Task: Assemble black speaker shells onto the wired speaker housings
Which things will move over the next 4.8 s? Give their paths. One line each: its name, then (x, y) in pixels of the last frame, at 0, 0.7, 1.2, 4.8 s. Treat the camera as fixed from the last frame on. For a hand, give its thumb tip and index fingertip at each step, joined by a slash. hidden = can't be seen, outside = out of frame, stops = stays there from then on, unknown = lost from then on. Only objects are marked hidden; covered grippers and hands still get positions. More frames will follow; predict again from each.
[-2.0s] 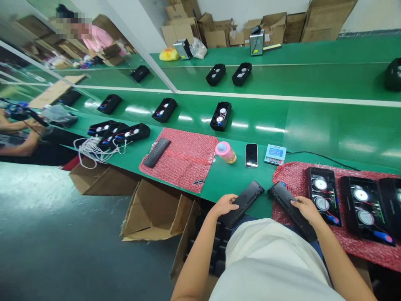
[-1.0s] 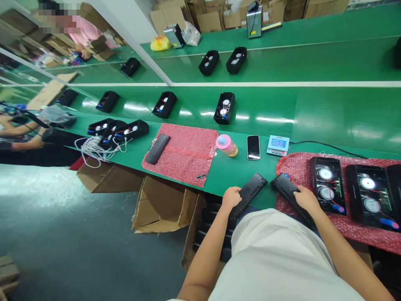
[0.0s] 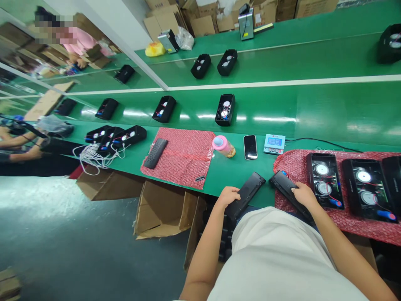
black speaker shell: (244, 196) (245, 196) hidden (311, 231)

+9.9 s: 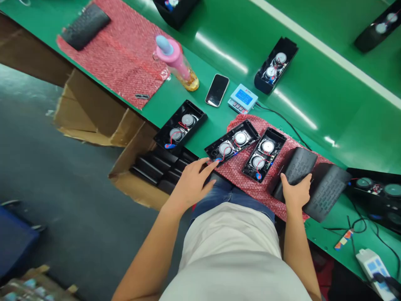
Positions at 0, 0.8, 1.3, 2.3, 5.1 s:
left hand: (214, 178)/(218, 163) (193, 169)/(200, 160) (188, 167)/(195, 162) (195, 168)/(201, 162) unknown

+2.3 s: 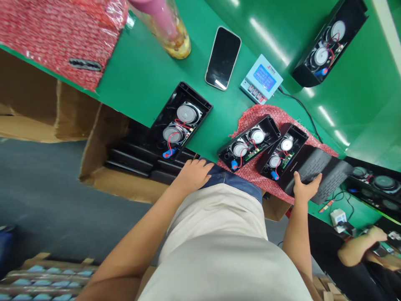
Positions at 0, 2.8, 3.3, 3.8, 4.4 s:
black speaker shell: hidden hidden (297, 236) (296, 232) (247, 209)
black speaker shell: hidden hidden hidden (310, 212) (310, 182)

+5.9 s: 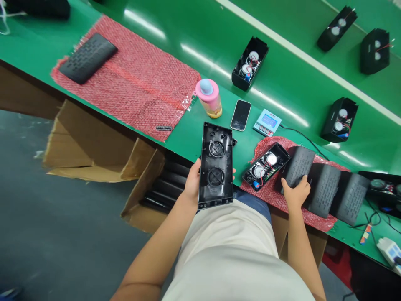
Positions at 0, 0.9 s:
black speaker shell: (216, 165) (237, 178)
left hand: (201, 158)/(228, 160) (226, 162)/(252, 173)
right hand: (283, 178)/(306, 176) (281, 170)/(293, 156)

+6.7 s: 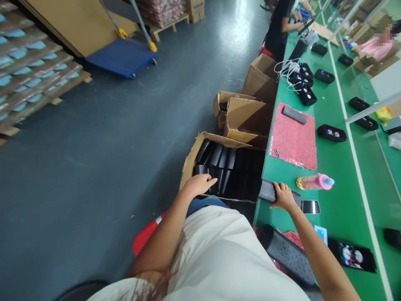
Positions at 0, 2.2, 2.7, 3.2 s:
wired black speaker housing: (352, 255) outside outside (282, 166)
wired black speaker housing: hidden outside outside (359, 262)
left hand: (216, 179)/(211, 183) (357, 275)/(357, 262) (356, 276)/(345, 269) (275, 160)/(270, 165)
right hand: (272, 206)/(274, 183) outside unknown

